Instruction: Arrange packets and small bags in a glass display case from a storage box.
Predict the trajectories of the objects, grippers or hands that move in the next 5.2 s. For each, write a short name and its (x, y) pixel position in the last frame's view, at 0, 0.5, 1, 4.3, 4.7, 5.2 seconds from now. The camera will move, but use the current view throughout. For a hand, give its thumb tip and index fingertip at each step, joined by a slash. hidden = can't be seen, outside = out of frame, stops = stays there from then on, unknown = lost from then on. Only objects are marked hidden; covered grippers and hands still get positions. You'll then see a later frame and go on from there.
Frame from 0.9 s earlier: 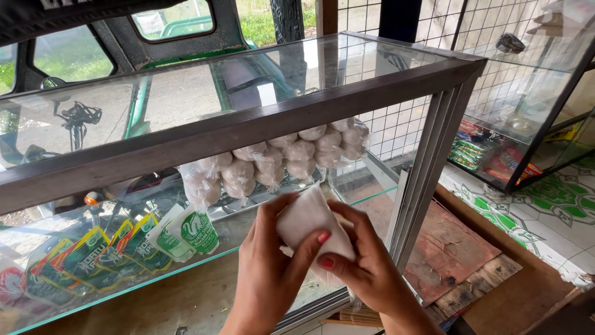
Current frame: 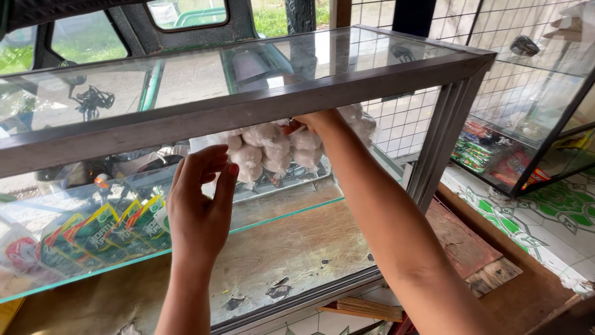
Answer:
left hand: (233, 165)/(225, 149) (203, 244)/(193, 225) outside outside outside outside
right hand: (307, 89)/(308, 89) (276, 89)/(282, 87) (311, 266)/(291, 241) outside outside outside

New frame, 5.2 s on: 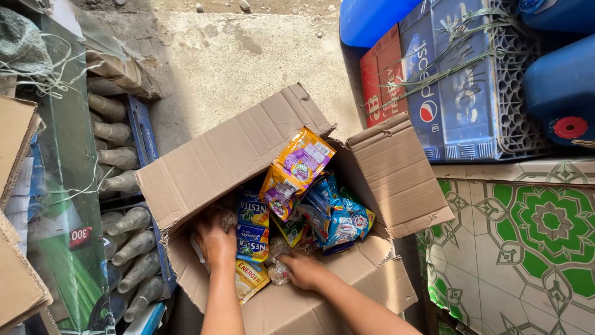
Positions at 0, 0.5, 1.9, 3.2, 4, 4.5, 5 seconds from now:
clear bag of pale beans: (280, 265) (279, 267) (277, 260) (281, 266) (295, 271) (305, 293) (321, 307)
clear bag of pale beans: (226, 221) (239, 277) (243, 293) (261, 296) (252, 282) (270, 280) (291, 285)
left hand: (235, 225)/(218, 212) (239, 287)/(236, 271) (275, 260)/(270, 249) (268, 291)/(243, 276) (260, 280)/(231, 274) (274, 282)/(256, 263) (226, 246)/(193, 238)
right hand: (286, 272)/(278, 255) (298, 253)/(295, 239) (285, 258)/(289, 251) (288, 269)/(298, 242) (297, 265)/(294, 252) (297, 278)/(287, 262) (306, 278)/(294, 278)

